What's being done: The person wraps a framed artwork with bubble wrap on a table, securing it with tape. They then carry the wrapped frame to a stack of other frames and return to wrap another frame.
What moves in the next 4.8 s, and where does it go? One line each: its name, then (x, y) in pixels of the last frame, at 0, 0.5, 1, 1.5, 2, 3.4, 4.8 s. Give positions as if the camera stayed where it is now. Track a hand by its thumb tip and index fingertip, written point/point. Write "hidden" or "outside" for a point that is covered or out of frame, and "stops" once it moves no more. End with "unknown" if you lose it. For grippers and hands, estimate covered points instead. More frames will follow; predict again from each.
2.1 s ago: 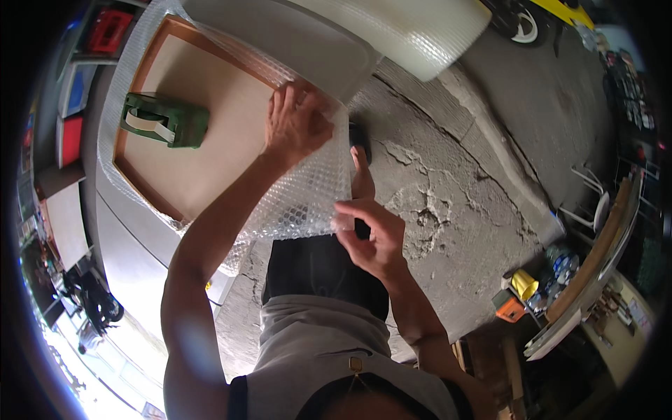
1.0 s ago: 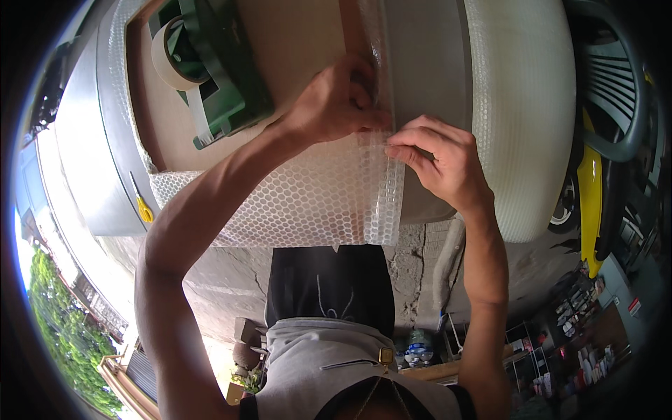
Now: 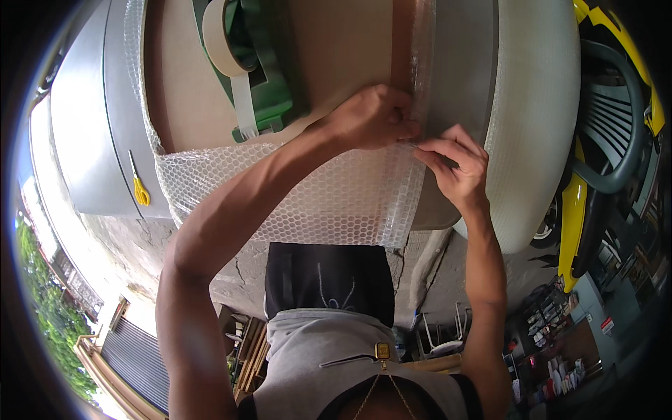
bubble wrap sheet: (310, 194) (312, 195) (313, 195) (316, 195) (300, 193) (283, 194) (270, 172)
left hand: (415, 131)/(400, 125) (417, 129)/(403, 127) (400, 137)/(398, 113) (389, 136)/(391, 138) (412, 142)/(404, 131) (409, 135)/(402, 136) (402, 138)/(390, 131)
right hand: (420, 149)/(425, 143) (422, 157)/(426, 151) (423, 152)/(426, 147) (422, 142)/(427, 141) (424, 137)/(425, 131) (433, 157)/(433, 149) (428, 140)/(428, 132)

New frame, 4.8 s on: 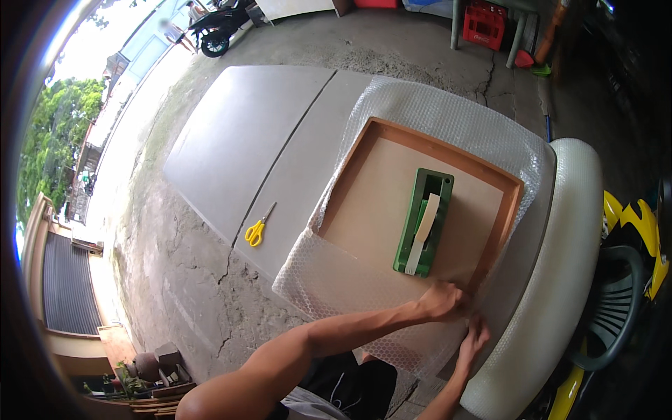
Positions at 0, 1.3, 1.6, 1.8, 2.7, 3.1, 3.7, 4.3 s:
wooden picture frame: (415, 231) (404, 248) (404, 256) (408, 247) (423, 262) stops
bubble wrap sheet: (368, 294) (381, 305) (380, 312) (377, 311) (391, 343) (392, 345) (389, 341) (380, 333)
piece of masking tape: hidden (483, 339) (457, 391) (442, 393) (436, 362) (441, 362) hidden hidden
left hand: (463, 309)/(457, 303) (278, 274)/(277, 267) (275, 266)/(269, 269) (268, 262)/(263, 266) (434, 362)/(450, 359) (433, 361)/(446, 357) (434, 361)/(444, 359) (433, 362)/(437, 364)
right hand: (475, 318)/(475, 314) (470, 337)/(482, 338) (439, 381)/(454, 394) (426, 382)/(440, 392) (428, 360)/(436, 361) (438, 367)/(445, 363) (438, 357)/(433, 355) (420, 350)/(415, 340)

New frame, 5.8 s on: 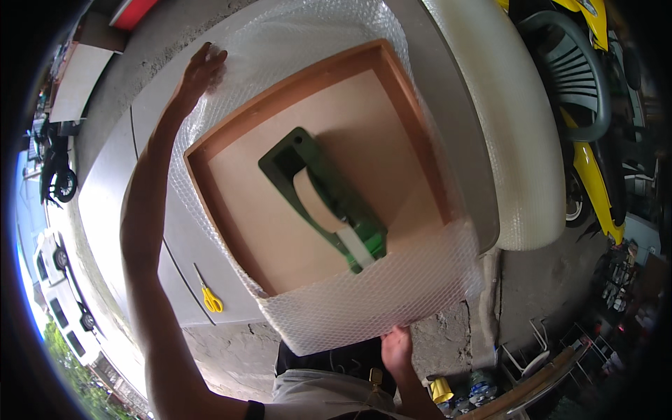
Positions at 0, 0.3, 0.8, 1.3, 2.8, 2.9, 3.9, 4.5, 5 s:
wooden picture frame: (331, 194) (325, 185) (317, 192) (316, 184) (316, 201) stops
bubble wrap sheet: (373, 283) (432, 235) (353, 97) (268, 109) (320, 261) (316, 260) (331, 306) (330, 310) (337, 330)
green tape dispenser: (323, 199) (335, 167) (304, 212) (311, 220) (260, 246) (237, 240) (206, 250) stops
left hand: (224, 53)/(221, 54) (171, 136)/(176, 131) (268, 336)/(262, 325) (368, 322)/(364, 310) (281, 321)/(262, 315) (278, 319)/(264, 315) (277, 322)/(269, 315) (306, 336)/(302, 336) (320, 360)/(316, 363)
right hand: (395, 327)/(397, 310) (480, 251)/(470, 241) (382, 66)/(393, 53) (286, 81)/(252, 60) (302, 318)/(279, 274) (271, 312)/(254, 266) (283, 309)/(265, 307) (268, 316)/(268, 309) (268, 313)/(267, 305)

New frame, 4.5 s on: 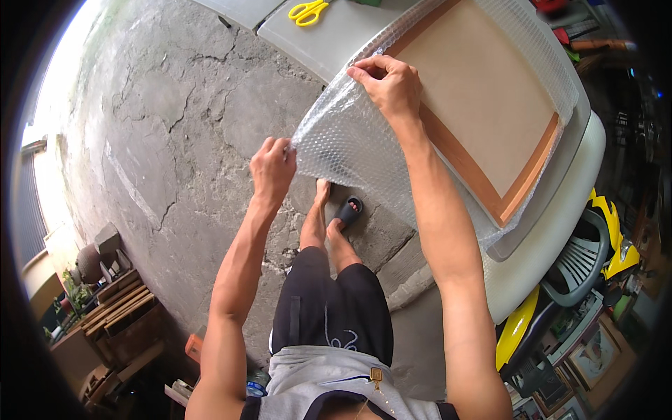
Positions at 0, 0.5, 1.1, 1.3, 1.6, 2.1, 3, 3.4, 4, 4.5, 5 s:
bubble wrap sheet: (383, 147) (368, 167) (369, 169) (370, 169) (365, 168) (366, 163) (440, 54) (441, 52) (439, 70) (439, 79) (442, 83)
left hand: (293, 146)/(289, 141) (265, 184)/(262, 180) (277, 180)/(273, 180) (278, 185)/(279, 189) (260, 193)/(262, 202) (235, 205)/(244, 208) (417, 14)/(419, 32) (434, 5)/(428, 18) (432, 5)/(417, 11) (423, 13)/(421, 9) (431, 19)/(426, 21)
right hand: (351, 71)/(359, 71) (355, 72)/(362, 68) (356, 73)/(365, 68) (357, 74)/(365, 68) (360, 79)/(365, 68) (365, 87)/(363, 72) (439, 30)/(431, 18) (438, 27)/(435, 19) (429, 23)/(433, 25) (429, 19)/(435, 24) outside

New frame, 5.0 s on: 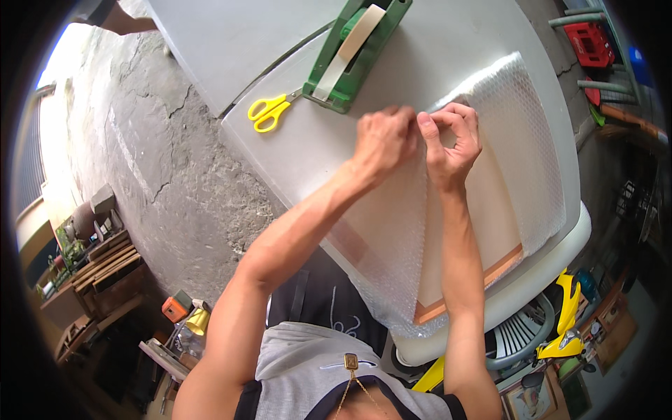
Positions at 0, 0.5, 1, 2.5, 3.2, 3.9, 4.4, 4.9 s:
bubble wrap sheet: (383, 231) (410, 248) (413, 241) (401, 244) (403, 256) (412, 245) (404, 270) (399, 269)
piece of masking tape: hidden (315, 105) (287, 121) (436, 151) (438, 155) (439, 160) hidden hidden
piece of masking tape: hidden hidden hidden hidden hidden (272, 109) (370, 200) (373, 202)
left hand: (417, 127)/(410, 126) (438, 159)/(431, 157) (439, 157)/(433, 154) (431, 147)/(423, 146) (420, 167)/(409, 170) (372, 216)/(367, 212) (371, 210)/(365, 210) (371, 198)/(364, 192)
right hand: (419, 115)/(427, 116) (319, 90)/(315, 102) (283, 117)/(289, 122) (439, 159)/(437, 127) (348, 92)/(361, 74) (279, 95)/(279, 102) (377, 207)/(381, 200) (380, 208)/(375, 192)

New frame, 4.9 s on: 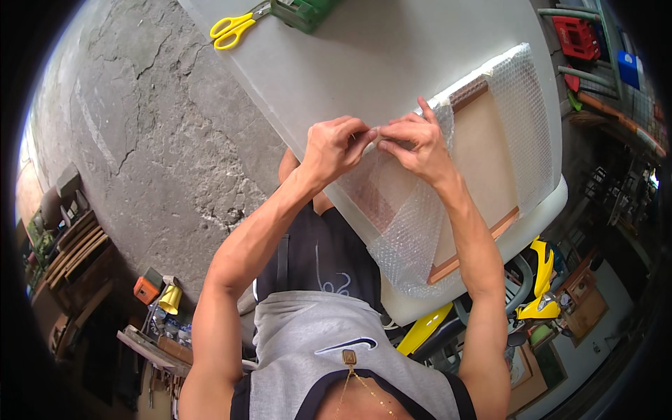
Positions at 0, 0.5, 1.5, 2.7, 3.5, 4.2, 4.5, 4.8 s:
wooden picture frame: (459, 168) (469, 173) (452, 182) (443, 172) stops
bubble wrap sheet: (404, 210) (412, 213) (409, 220) (390, 249) (392, 261) (443, 254) (466, 256) (464, 246)
left hand: (374, 133)/(366, 128) (375, 147)/(368, 135) (429, 216)/(460, 185) (422, 267)/(427, 268) (418, 265)/(430, 270) (475, 249)/(476, 239) (489, 231)/(481, 222) (490, 236)/(487, 231)
right hand: (383, 145)/(379, 127) (381, 143)/(383, 114) (427, 274)/(428, 273) (356, 272)/(352, 280) (349, 289)/(352, 306) (480, 293)/(490, 291) (492, 265)/(495, 262) (490, 254)/(491, 252)

